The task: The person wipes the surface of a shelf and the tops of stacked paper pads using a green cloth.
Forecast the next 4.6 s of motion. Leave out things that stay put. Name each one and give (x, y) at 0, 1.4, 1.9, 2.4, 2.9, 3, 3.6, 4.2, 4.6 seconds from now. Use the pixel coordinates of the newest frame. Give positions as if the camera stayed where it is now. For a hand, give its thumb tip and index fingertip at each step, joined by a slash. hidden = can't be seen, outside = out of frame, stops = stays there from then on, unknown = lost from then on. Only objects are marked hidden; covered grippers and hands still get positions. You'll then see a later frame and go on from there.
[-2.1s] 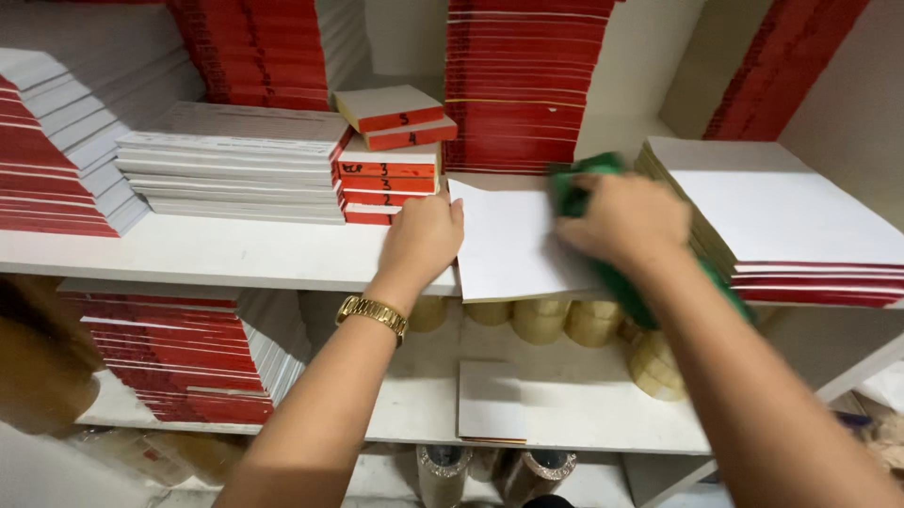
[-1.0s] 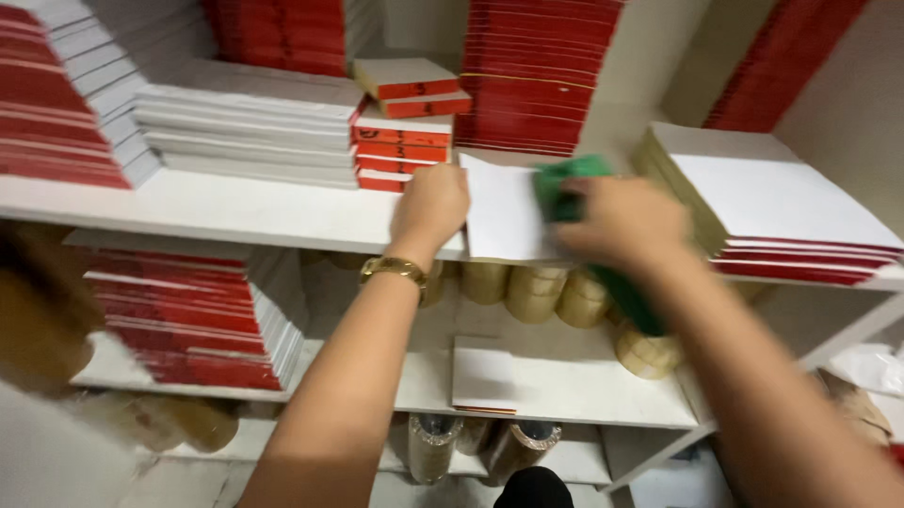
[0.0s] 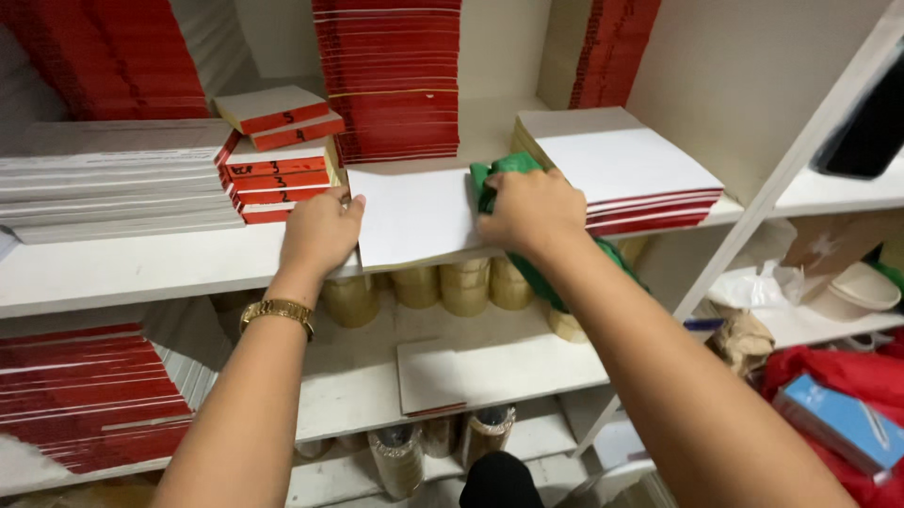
green cloth: (523, 212) (513, 227) (583, 244) (502, 227) (503, 208) (448, 213) (433, 219) (475, 220) (512, 221)
white paper pad with red spine: (431, 214) (440, 210) (453, 97) (425, 231) (431, 225) (436, 229) (431, 227) (422, 229) (434, 226)
left hand: (366, 208)/(354, 204) (378, 221)/(359, 185) (347, 134)/(388, 89) (346, 250)/(373, 250) (357, 259)/(369, 268) (354, 258)/(370, 267) (347, 256)/(326, 185) (345, 258)/(327, 180) (352, 258)/(369, 220)
right hand: (485, 222)/(499, 203) (477, 229)/(485, 203) (542, 236)/(506, 184) (446, 226)/(443, 162) (458, 207)/(475, 184) (408, 223)/(417, 192) (405, 238)/(404, 210) (445, 254)/(447, 216) (492, 242)/(502, 202)

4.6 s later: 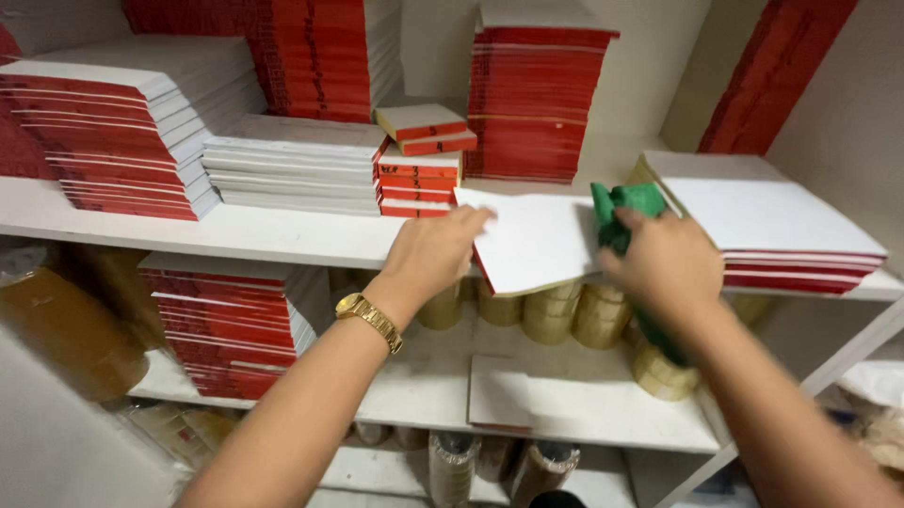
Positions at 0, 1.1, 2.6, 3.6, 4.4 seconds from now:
green cloth: (629, 247) (553, 204) (555, 222) (550, 220) (752, 178)
white paper pad with red spine: (548, 240) (542, 15) (545, 8) stops
left hand: (468, 256)/(490, 225) (512, 26)/(535, 54) (625, 29)/(595, 9) (618, 53)/(586, 16) (659, 141)/(681, 62)
right hand: (605, 263)/(620, 228) (547, 239)/(554, 188) (547, 256)/(547, 197) (547, 257)/(550, 197) (729, 243)/(770, 166)

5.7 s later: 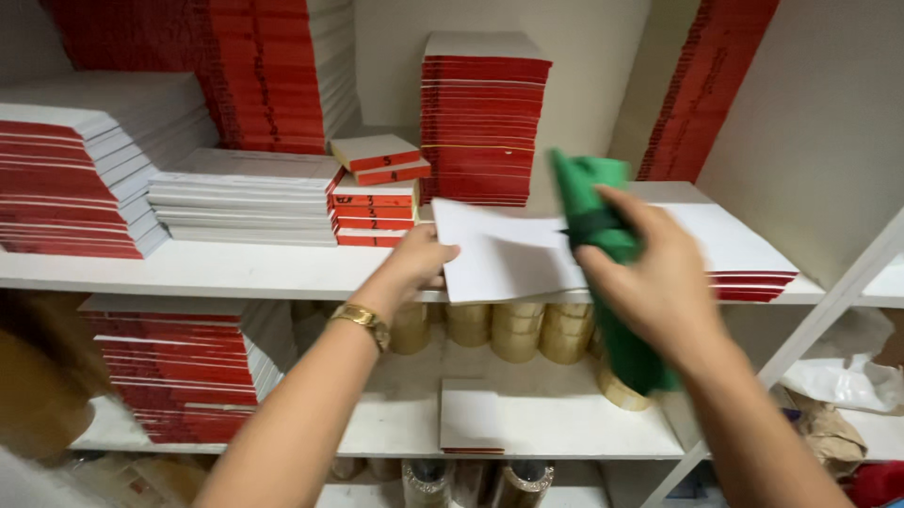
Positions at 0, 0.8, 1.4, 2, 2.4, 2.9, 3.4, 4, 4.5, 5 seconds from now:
green cloth: (607, 261) (462, 262) (469, 255) (459, 275) (585, 272) (665, 236) (468, 272) (498, 260) (462, 280) (475, 280)
white paper pad with red spine: (516, 254) (545, 270) (545, 262) (534, 257) (512, 250) (512, 239) (544, 268) (526, 272) stops
left hand: (460, 257)/(466, 248) (435, 250)/(432, 259) (429, 250)/(436, 266) (422, 251)/(435, 255) (441, 256)/(436, 240) (395, 269)/(431, 246) (422, 272)/(431, 268) (420, 278)/(432, 276) (413, 268)/(409, 192) (424, 269)/(444, 260)
right hand: (589, 264)/(602, 197) (434, 265)/(440, 240) (433, 264)/(443, 235) (426, 297)/(438, 262) (553, 270)/(572, 231) (665, 190)/(692, 153) (450, 277)/(453, 238) (477, 269)/(481, 240) (448, 289)/(447, 253) (433, 309)/(443, 279)

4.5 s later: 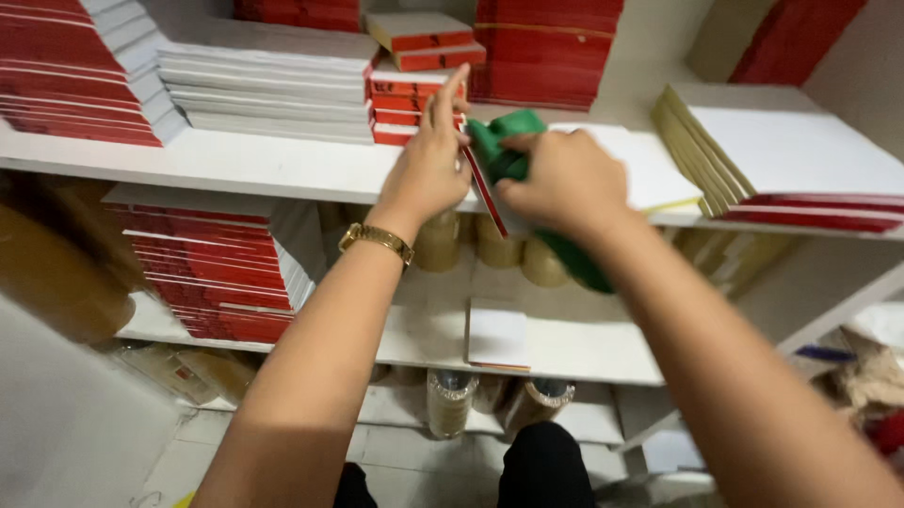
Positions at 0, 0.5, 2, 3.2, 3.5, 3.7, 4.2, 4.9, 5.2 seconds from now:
green cloth: (523, 183) (537, 186) (666, 164) (829, 83) (627, 159) (602, 144) (601, 145) (595, 148) (596, 154)
white paper pad with red spine: (579, 176) (588, 179) (553, 179) outside outside outside outside outside outside
left hand: (464, 169)/(469, 68) (474, 172)/(499, 162) (467, 177)/(492, 176) outside outside outside outside outside outside
right hand: (508, 193)/(505, 152) (488, 215)/(499, 183) (616, 165)/(637, 156) (823, 87)/outside (615, 169)/(626, 110) (597, 182)/(596, 131) (594, 196)/(595, 135) (583, 209)/(589, 135) (584, 218)/(589, 140)

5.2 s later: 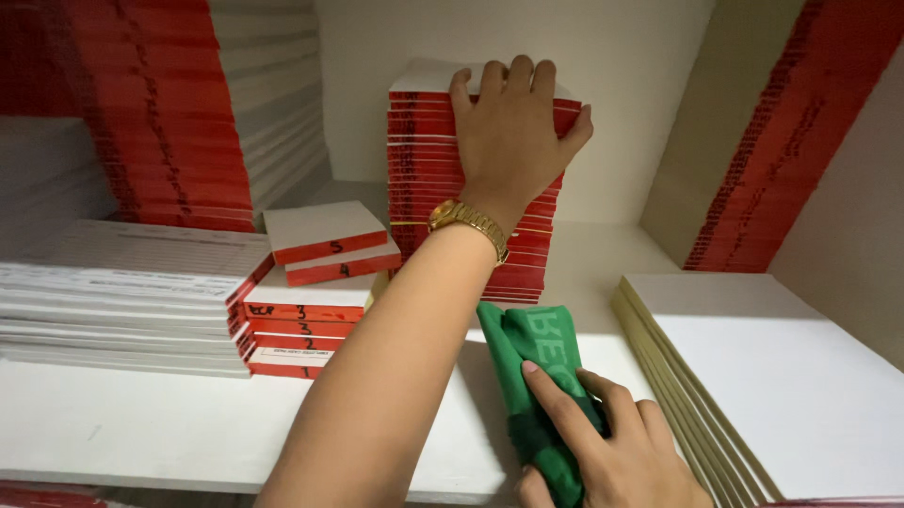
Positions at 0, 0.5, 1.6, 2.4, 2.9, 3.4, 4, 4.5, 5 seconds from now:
green cloth: (541, 388) (542, 386) outside (545, 420) (542, 418) (466, 412) (477, 408) (445, 412) (442, 414)
white paper pad with red spine: (777, 381) (777, 381) (813, 378) (484, 400) (516, 397) (541, 401) (537, 397) (549, 400) (551, 394)
left hand: (590, 114)/(550, 83) (612, 136)/(545, 66) outside/(844, 469) (366, 410)/(407, 395) (416, 390)/(392, 346) (401, 399)/(395, 357) (401, 394)/(400, 362) (398, 377)/(398, 350) (396, 376)/(399, 344)
right hand: (534, 483)/(529, 370) (532, 472)/(532, 371) outside (526, 466)/(525, 357) (504, 426)/(517, 360) (422, 420)/(443, 359) (434, 421)/(455, 363) (392, 433)/(419, 370) (391, 444)/(418, 381)

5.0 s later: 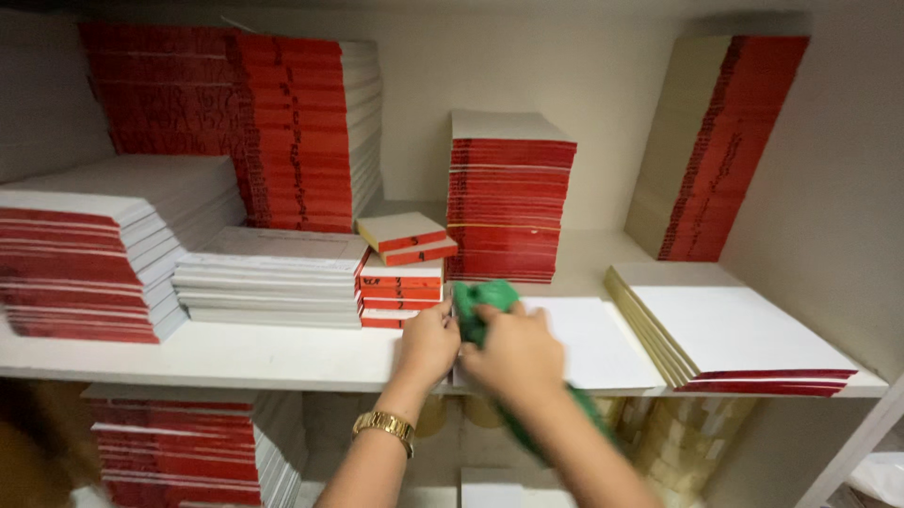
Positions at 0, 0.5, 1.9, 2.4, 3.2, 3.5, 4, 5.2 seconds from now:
green cloth: (497, 339) (522, 328) (521, 344) (497, 342) (563, 321) (617, 341) (621, 403) (605, 343)
white paper pad with red spine: (562, 343) (552, 341) (551, 344) (554, 341) (531, 343) (525, 341) (550, 258) (530, 357)
left hand: (457, 326)/(454, 308) (460, 328)/(453, 310) (459, 333)/(451, 311) (455, 328)/(449, 310) (459, 332)/(449, 313) (471, 331)/(453, 315) (508, 258)/(512, 227) (468, 401)/(477, 386)
right hand: (468, 355)/(478, 322) (491, 342)/(506, 321) (502, 360)/(509, 330) (464, 361)/(477, 328) (536, 325)/(547, 309) (585, 352)/(596, 322) (605, 408)/(595, 341) (578, 336)/(582, 305)

